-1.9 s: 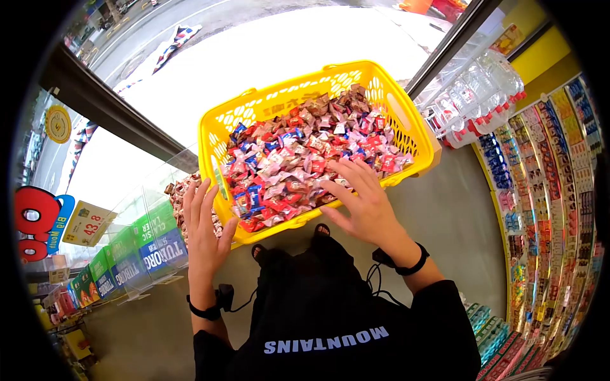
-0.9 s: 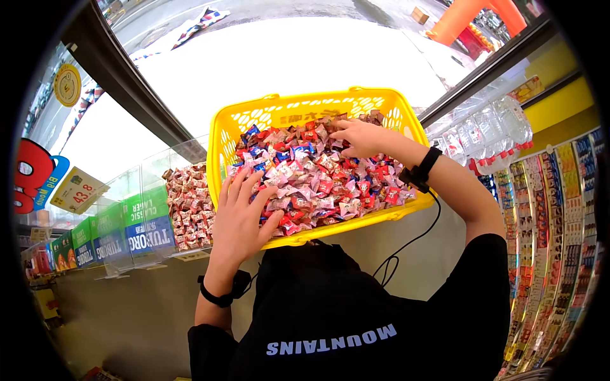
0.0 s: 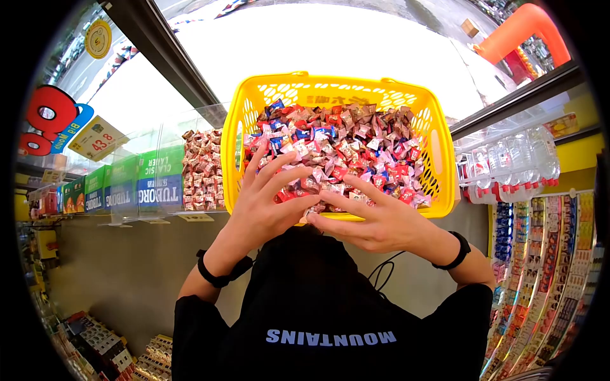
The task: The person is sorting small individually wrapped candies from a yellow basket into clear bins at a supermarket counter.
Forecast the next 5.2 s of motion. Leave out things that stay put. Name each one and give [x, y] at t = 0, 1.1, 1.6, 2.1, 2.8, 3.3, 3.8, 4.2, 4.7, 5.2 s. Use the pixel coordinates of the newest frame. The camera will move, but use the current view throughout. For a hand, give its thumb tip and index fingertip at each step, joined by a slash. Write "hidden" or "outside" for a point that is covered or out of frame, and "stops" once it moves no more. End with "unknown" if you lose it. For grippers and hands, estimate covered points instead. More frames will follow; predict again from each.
brown and white wrapped candy: [313, 211] [243, 219] [197, 215] [206, 167] hidden hidden hidden hidden hidden hidden
brown and white wrapped candy: hidden hidden hidden hidden hidden hidden [341, 145] [270, 174] [203, 196] [189, 165]
left hand: [303, 206]/[317, 195] [237, 218]/[235, 211] [196, 222]/[195, 208] [207, 170]/[207, 166] [209, 158]/[215, 142] [255, 188]/[265, 171] [252, 185]/[262, 169] [248, 198]/[243, 174] [207, 199]/[204, 189] [193, 164]/[190, 161]
right hand: [343, 232]/[322, 222] [258, 223]/[245, 213] [202, 220]/[196, 214] [232, 204]/[221, 192] [321, 197]/[319, 188] [368, 148]/[367, 135] [348, 155]/[350, 146] [275, 179]/[275, 168] [210, 199]/[203, 186] [226, 189]/[223, 178]

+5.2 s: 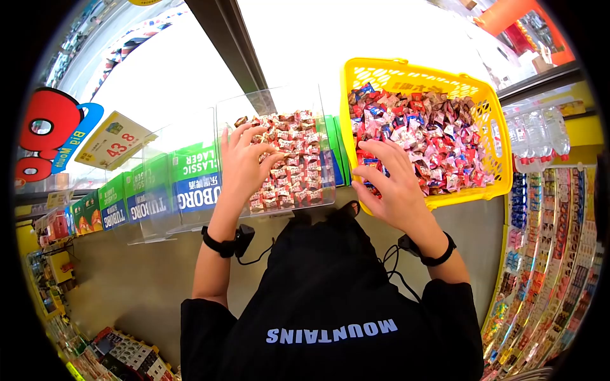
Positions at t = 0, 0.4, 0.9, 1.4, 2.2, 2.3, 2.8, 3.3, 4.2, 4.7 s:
brown and white wrapped candy: [272, 157] [284, 153] hidden hidden hidden hidden hidden hidden hidden hidden
left hand: [278, 156]/[272, 153] [287, 159]/[281, 155] [293, 144]/[291, 137] [349, 139]/[345, 122] [479, 116]/[485, 100] [493, 114]/[496, 101] [446, 123]/[454, 118] [432, 122]/[443, 114] [417, 132]/[420, 123] [416, 146]/[417, 128]
right hand: [359, 184]/[361, 172] [360, 183]/[362, 173] [357, 188]/[360, 176] [424, 177]/[430, 165] [494, 156]/[497, 153] [493, 157]/[497, 154] [493, 159]/[496, 154] [495, 158]/[498, 155] [491, 156]/[493, 150] [492, 156]/[495, 151]

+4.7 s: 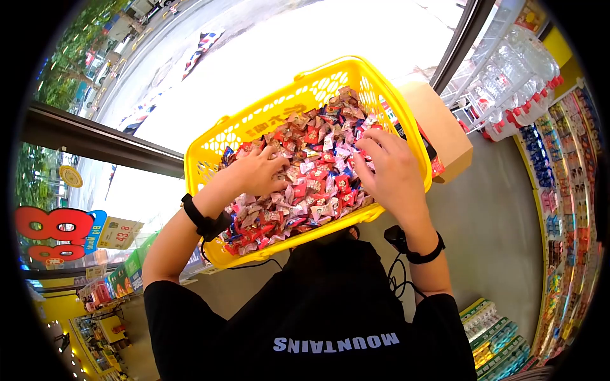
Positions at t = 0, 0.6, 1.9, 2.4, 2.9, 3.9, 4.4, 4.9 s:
brown and white wrapped candy: hidden hidden [259, 216] [180, 267] [183, 267] [168, 253] [195, 237] hidden
left hand: [282, 184]/[286, 162] [298, 167]/[306, 145] [247, 263]/[252, 225] [195, 272]/[187, 251] [188, 272]/[185, 264] [169, 258]/[168, 256] [173, 250]/[165, 240] [178, 248]/[166, 235]
right hand: [358, 156]/[361, 146] [359, 155]/[362, 145] [270, 218]/[262, 205] [188, 271]/[175, 266] [185, 271]/[181, 265] [174, 253]/[163, 248] [197, 239]/[195, 231] [188, 276]/[176, 265]

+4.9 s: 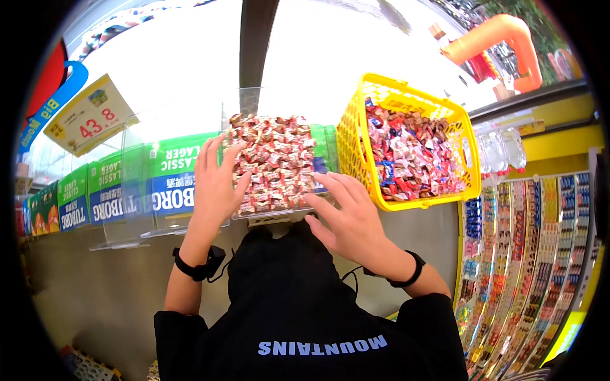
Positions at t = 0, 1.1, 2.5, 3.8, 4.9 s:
brown and white wrapped candy: hidden [405, 120] [293, 176] [265, 159] hidden
left hand: [244, 173]/[240, 145] [248, 168]/[248, 140] [265, 175]/[262, 170] [250, 161]/[250, 147] [246, 163]/[248, 145]
right hand: [312, 218]/[309, 196] [412, 124]/[410, 119] [301, 199]/[300, 184] [273, 168]/[276, 162] [410, 194]/[417, 184]

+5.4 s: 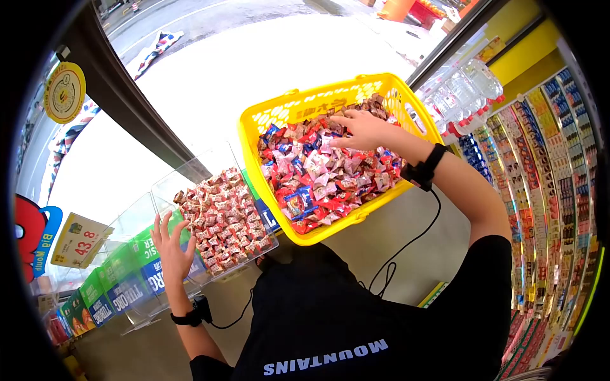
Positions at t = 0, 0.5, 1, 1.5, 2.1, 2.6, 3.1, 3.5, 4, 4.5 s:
brown and white wrapped candy: hidden hidden [307, 141] [219, 242] [213, 256] [223, 257] [220, 247] [211, 237] hidden hidden
left hand: [191, 239]/[186, 225] [190, 239]/[187, 227] [191, 239]/[187, 227] [211, 254]/[202, 236] [213, 259]/[208, 258] [217, 264]/[215, 261] [216, 255]/[212, 254] [210, 238]/[204, 238] [198, 237]/[190, 230] [196, 238]/[190, 229]
right hand: [330, 145]/[333, 117] [316, 137]/[326, 116] [312, 160]/[303, 124] [241, 287]/[214, 253] [231, 278]/[212, 252] [233, 257]/[231, 252] [231, 253]/[230, 249] [221, 241]/[211, 234] [230, 228]/[226, 220] [245, 252]/[236, 243]

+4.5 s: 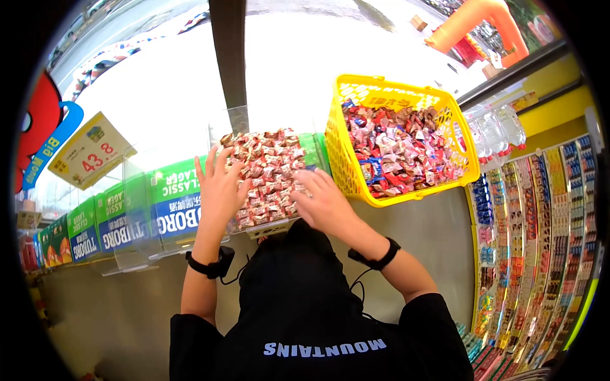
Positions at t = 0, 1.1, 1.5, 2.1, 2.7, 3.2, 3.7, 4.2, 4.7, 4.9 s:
brown and white wrapped candy: hidden hidden hidden hidden hidden hidden [461, 158] [450, 171] [386, 191] [357, 194]
left hand: [244, 181]/[241, 169] [411, 100]/[422, 82] [434, 136]/[430, 117] [417, 132]/[411, 111] [411, 134]/[409, 116] [416, 138]/[416, 117] [446, 184]/[459, 162] [425, 196]/[446, 177] [386, 198]/[387, 179] [359, 201]/[357, 185]
right hand: [298, 206]/[294, 194] [456, 159]/[460, 150] [459, 159]/[461, 151] [460, 158]/[461, 150] [458, 159]/[457, 151] [457, 159]/[459, 153] [462, 160]/[466, 152] [459, 171]/[463, 163] [397, 188]/[400, 179] [373, 192]/[371, 183]

